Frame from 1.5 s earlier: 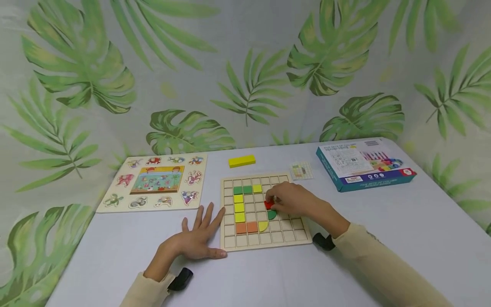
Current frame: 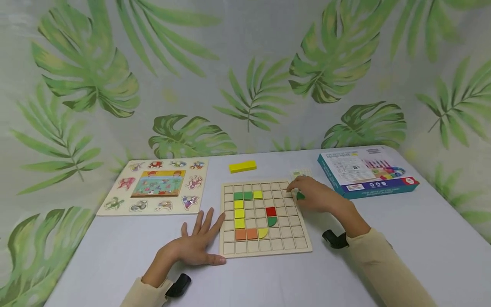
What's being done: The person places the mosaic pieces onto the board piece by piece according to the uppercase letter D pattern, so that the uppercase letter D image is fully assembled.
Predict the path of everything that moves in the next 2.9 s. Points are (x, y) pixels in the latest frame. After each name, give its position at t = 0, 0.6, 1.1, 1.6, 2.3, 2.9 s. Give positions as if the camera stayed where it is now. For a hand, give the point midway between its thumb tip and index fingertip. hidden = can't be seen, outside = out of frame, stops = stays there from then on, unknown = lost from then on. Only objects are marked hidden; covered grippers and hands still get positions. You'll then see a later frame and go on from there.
green quarter-circle mosaic tile: (300, 196) (301, 198) (302, 198) (286, 195) (271, 195) (270, 201)
right hand: (293, 197) (300, 199) (305, 196) (286, 193) (271, 193) (268, 196)

